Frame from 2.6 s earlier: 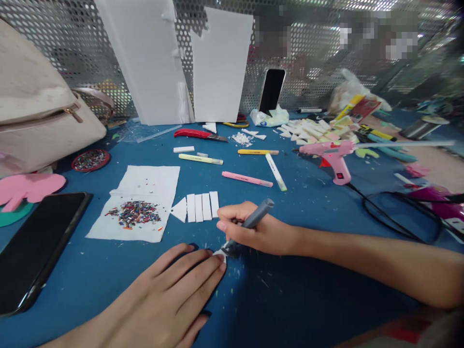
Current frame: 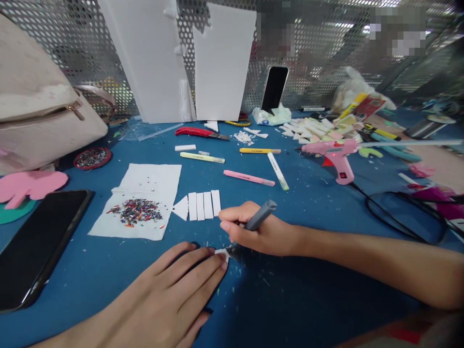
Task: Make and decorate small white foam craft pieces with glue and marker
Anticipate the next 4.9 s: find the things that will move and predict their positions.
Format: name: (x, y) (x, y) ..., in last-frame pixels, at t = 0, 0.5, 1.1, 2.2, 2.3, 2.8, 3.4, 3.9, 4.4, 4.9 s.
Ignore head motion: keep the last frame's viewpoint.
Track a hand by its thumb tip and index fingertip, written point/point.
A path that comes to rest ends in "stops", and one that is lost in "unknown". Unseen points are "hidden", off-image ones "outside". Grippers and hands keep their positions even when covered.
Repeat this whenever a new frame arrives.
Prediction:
right hand: (220, 226)/(245, 231) (219, 230)/(247, 234) (221, 232)/(246, 235) (221, 239)/(246, 238) (223, 245)/(250, 241) (221, 235)/(243, 237) (218, 239)/(244, 238) (220, 233)/(246, 236) (220, 223)/(243, 235) (219, 223)/(243, 234)

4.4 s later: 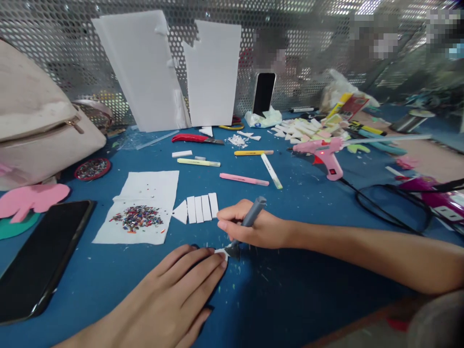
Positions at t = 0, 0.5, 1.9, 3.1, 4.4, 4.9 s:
right hand: (217, 224)/(240, 234) (217, 224)/(240, 233) (216, 234)/(238, 234) (218, 229)/(241, 229) (216, 237)/(236, 237) (215, 237)/(235, 237)

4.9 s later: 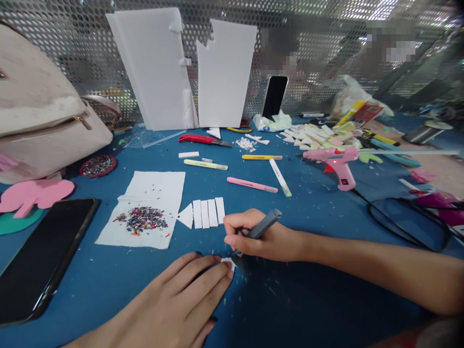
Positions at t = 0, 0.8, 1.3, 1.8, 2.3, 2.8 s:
right hand: (223, 246)/(243, 247) (224, 248)/(245, 246) (224, 249)/(249, 245) (227, 244)/(252, 245) (228, 246)/(253, 245) (228, 248)/(256, 246)

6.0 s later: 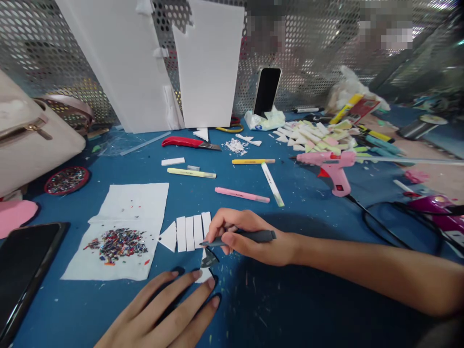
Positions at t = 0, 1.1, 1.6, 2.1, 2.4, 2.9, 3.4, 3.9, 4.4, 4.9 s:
gray marker pen: (241, 238) (241, 239) (243, 240) (242, 238) (242, 232) (242, 234) (243, 247) (240, 252) stops
small white and gray foam piece: (207, 266) (208, 270) (212, 268) (216, 275) (217, 275) (216, 274) (203, 273) stops
left hand: (205, 331)/(221, 305) (184, 334)/(220, 309) (181, 330)/(218, 305) (178, 326)/(217, 297) (178, 324)/(220, 296) (181, 322)/(218, 292) (167, 308)/(204, 290) (176, 307)/(203, 285) stops
right hand: (221, 238)/(210, 243) (217, 237)/(211, 241) (219, 235)/(213, 243) (221, 235)/(214, 239) (223, 229)/(215, 233) (221, 228)/(216, 234) (219, 249)/(229, 257) (216, 258)/(230, 263) stops

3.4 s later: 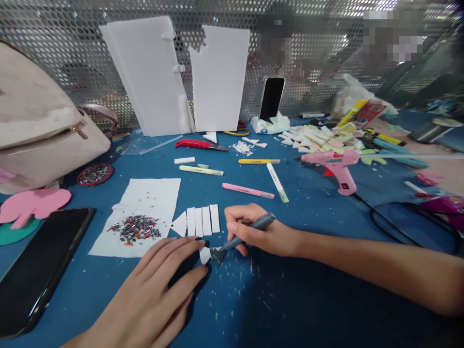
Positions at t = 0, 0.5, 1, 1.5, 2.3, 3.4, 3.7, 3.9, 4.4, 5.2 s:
left hand: (179, 282)/(211, 270) (186, 283)/(211, 266) stops
right hand: (226, 231)/(235, 240) (223, 238)/(236, 246) (222, 237)/(236, 246) (221, 239)/(234, 246) (222, 234)/(234, 247) (222, 228)/(232, 244) (222, 227)/(234, 246) (222, 226)/(232, 244) (222, 224)/(233, 244) (222, 222)/(233, 244)

